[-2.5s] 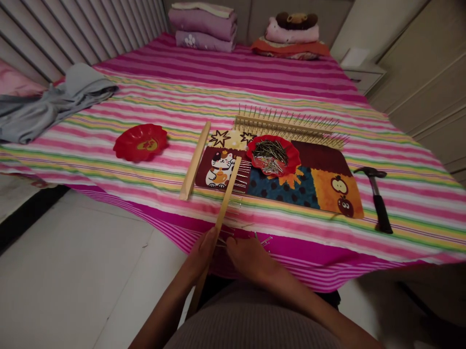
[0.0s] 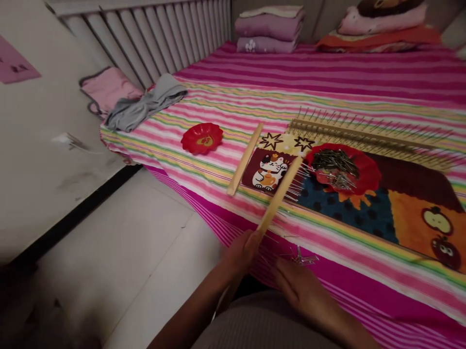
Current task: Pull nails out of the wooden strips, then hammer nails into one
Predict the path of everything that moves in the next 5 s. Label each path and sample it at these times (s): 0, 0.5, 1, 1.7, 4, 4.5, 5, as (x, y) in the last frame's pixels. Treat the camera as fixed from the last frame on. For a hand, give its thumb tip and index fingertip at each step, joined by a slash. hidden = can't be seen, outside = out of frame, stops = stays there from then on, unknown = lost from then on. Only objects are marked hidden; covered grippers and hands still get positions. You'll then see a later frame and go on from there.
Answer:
wooden strip with nail holes: (262, 229) (264, 236) (247, 233) (255, 242) hidden (240, 225) (262, 244)
left hand: (257, 229)/(255, 246) (260, 236)/(258, 257) (250, 228)/(248, 246) (261, 234)/(257, 251) unknown
right hand: (272, 269)/(272, 282) (273, 254)/(271, 256) (283, 256)/(282, 266) (266, 253)/(273, 267) unknown

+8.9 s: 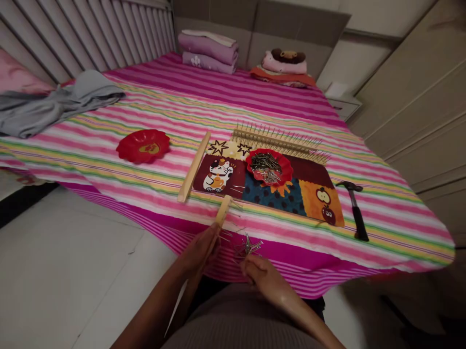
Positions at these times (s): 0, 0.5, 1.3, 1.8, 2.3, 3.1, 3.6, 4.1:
wooden strip with nail holes: (202, 264) (213, 268) (211, 270) (209, 269) (204, 269) (183, 286) (202, 291) (201, 293)
left hand: (222, 223)/(221, 247) (236, 239)/(233, 260) (231, 241)/(224, 266) (230, 236)/(224, 258) (223, 240)/(218, 264) (215, 234)/(210, 255) (237, 257)/(243, 253) (233, 264)/(237, 258)
right hand: (240, 260)/(247, 272) (240, 251)/(243, 264) (244, 246)/(250, 260) (234, 255)/(239, 267) (250, 242)/(248, 252) (245, 258)/(250, 266) (238, 256)/(242, 272) (240, 260)/(241, 275)

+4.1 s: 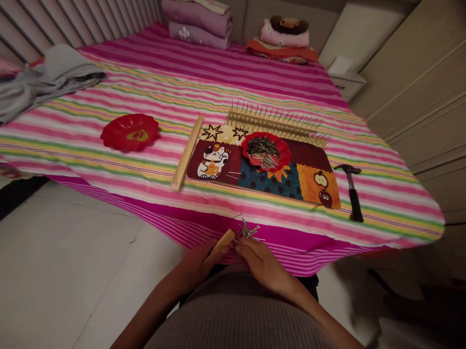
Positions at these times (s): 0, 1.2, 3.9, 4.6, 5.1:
wooden strip with nail holes: (197, 277) (189, 278) (182, 144) (179, 141) (177, 140)
left hand: (228, 248)/(232, 243) (222, 234)/(223, 247) (174, 164)/(170, 153) (176, 164)/(167, 153) (197, 192)/(193, 187)
right hand: (235, 244)/(236, 258) (234, 238)/(231, 240) unknown

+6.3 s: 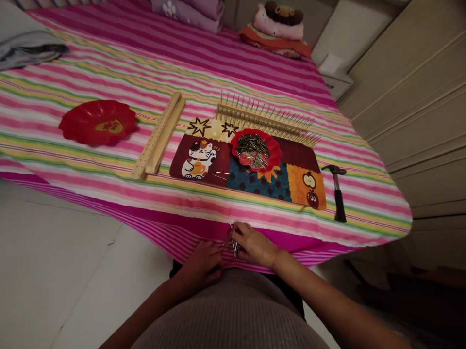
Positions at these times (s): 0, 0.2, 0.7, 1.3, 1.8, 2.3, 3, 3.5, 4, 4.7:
bunch of loose nails: (234, 241) (233, 242) (233, 240) (230, 242) (241, 238) (260, 204) (249, 152) hidden hidden hidden
right hand: (239, 252)/(227, 236) (241, 250)/(226, 233) (233, 247)/(231, 229) (235, 245)/(229, 243) (240, 245)/(238, 243) (257, 211)/(254, 206) (258, 162)/(254, 159) (251, 246)/(245, 244) (241, 245)/(238, 247) (261, 159)/(260, 156)

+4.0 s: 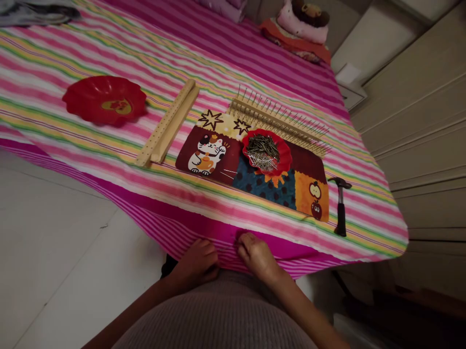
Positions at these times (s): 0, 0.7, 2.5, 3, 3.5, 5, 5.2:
wooden strip studded with nails: (278, 119) (278, 119) (278, 119) (279, 115) (275, 121) (215, 213) (216, 217)
left hand: (217, 264)/(214, 267) (220, 262)/(218, 263) (231, 103)/(222, 94) (243, 96)/(241, 87) (215, 71)/(200, 50) (232, 230)/(231, 230) (232, 229)/(230, 237)
right hand: (239, 246)/(235, 246) (272, 161)/(271, 158) unknown

